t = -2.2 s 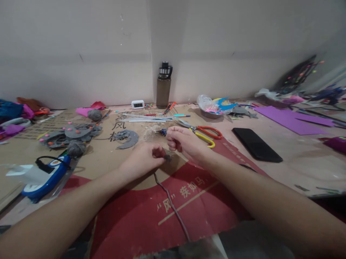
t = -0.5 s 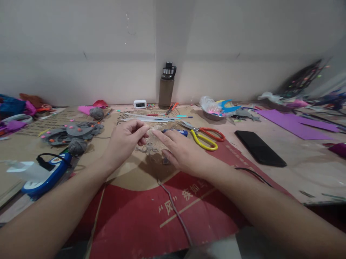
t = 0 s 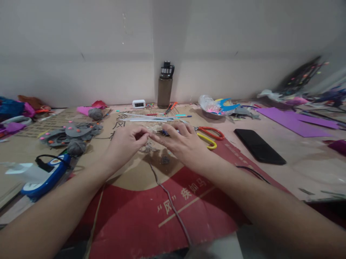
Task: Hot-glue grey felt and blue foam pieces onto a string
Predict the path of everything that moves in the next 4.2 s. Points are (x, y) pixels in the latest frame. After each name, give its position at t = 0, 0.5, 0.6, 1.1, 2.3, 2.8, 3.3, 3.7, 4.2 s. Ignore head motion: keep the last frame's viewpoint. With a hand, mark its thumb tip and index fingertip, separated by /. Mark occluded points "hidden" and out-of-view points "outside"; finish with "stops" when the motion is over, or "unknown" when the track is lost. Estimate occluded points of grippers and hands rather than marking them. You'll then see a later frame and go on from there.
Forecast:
left hand: (148, 135)/(151, 138) (146, 127)/(145, 133) (148, 127)/(149, 133) (152, 134)/(152, 138) (158, 135)/(156, 140) (162, 137)/(159, 141) (153, 132)/(154, 130) (149, 138)/(149, 140) (150, 133)/(149, 133)
right hand: (170, 143)/(150, 134) (168, 143)/(153, 130) (169, 142)/(153, 129) (172, 143)/(152, 133) (164, 139)/(159, 130) (163, 138)/(164, 143) (166, 142)/(152, 132) (164, 148)/(149, 138) (166, 144)/(148, 132)

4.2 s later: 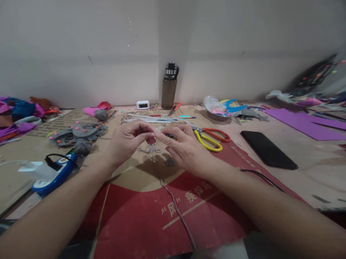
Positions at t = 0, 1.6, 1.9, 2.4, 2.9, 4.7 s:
scissors with yellow and red handles: (207, 135) (202, 134) (201, 133) (198, 115) (171, 136) hidden
small grey felt piece: (170, 162) (172, 162) (164, 143) (149, 128) (138, 119) (138, 123)
left hand: (155, 134)/(153, 134) (173, 162)/(175, 161) (164, 146)/(163, 145) (148, 128)/(148, 128) (137, 120)/(138, 121) (138, 124)/(136, 126)
right hand: (170, 145)/(153, 133) (200, 131)/(204, 133) (205, 135)/(207, 132) (198, 120)/(196, 108) (176, 142)/(170, 128) unknown

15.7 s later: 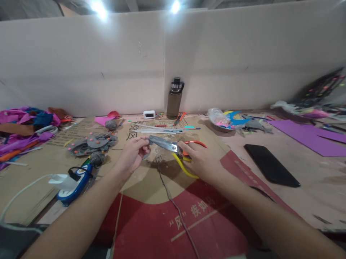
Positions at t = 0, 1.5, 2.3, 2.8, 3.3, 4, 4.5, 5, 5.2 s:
scissors with yellow and red handles: (178, 152) (186, 146) (188, 144) (178, 153) (178, 153) (177, 156) stops
small grey felt piece: (150, 141) (169, 154) (173, 156) (157, 145) (155, 141) (156, 146) stops
left hand: (150, 142)/(150, 139) (168, 154)/(170, 151) (172, 155)/(170, 152) (158, 144)/(154, 143) (158, 143)/(156, 138) (161, 145)/(159, 142) (160, 146)/(157, 144) stops
right hand: (181, 155)/(177, 144) (176, 152)/(176, 143) (178, 154)/(179, 142) (181, 159)/(175, 148) (182, 161)/(176, 146) (179, 163)/(173, 150) stops

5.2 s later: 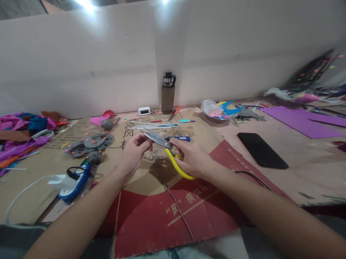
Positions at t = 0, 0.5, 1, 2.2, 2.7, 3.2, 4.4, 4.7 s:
scissors with yellow and red handles: (170, 149) (174, 142) (173, 147) stops
small grey felt piece: (149, 140) (151, 140) (147, 137) (146, 135) (146, 133) (143, 133) stops
left hand: (154, 141)/(151, 141) (152, 140)/(151, 136) (148, 139)/(145, 133) (145, 137)/(144, 131) (144, 135)/(142, 131) (143, 133)/(139, 130) (143, 136)/(142, 132) (148, 137)/(143, 130)
right hand: (173, 156)/(169, 143) (171, 149)/(170, 139) (173, 154)/(168, 138) (173, 150)/(170, 138) (176, 148)/(173, 137) (175, 150)/(172, 138) (178, 148)/(172, 136) (175, 149)/(170, 137)

